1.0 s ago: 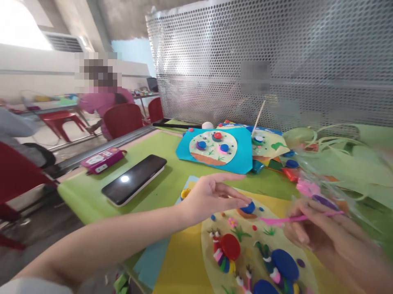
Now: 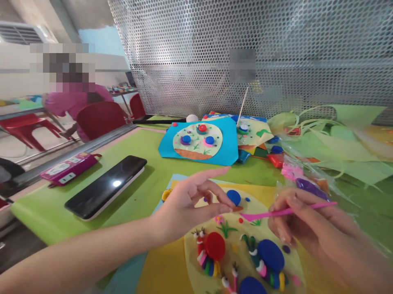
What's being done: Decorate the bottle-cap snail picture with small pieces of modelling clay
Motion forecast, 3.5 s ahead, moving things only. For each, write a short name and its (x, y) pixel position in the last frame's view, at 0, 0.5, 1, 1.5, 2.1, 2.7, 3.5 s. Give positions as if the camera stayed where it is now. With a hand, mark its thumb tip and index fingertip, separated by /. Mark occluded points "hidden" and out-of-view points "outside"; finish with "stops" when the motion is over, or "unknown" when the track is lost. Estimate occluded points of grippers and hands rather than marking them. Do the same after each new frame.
pink plastic sculpting tool: (287, 212) (285, 236) (289, 236) (289, 235) (294, 225) (282, 223) (283, 215)
left hand: (232, 208)/(231, 170) (250, 240)/(260, 193) (243, 231)/(247, 181) (253, 241)/(252, 185) (242, 248)/(255, 187) (244, 249)/(249, 186) (247, 256)/(257, 195)
right hand: (286, 195)/(276, 214) (246, 242)/(272, 254) (250, 242)/(265, 248) (253, 241)/(267, 250) (256, 238)/(271, 240) (253, 236)/(263, 236) (254, 234)/(257, 221)

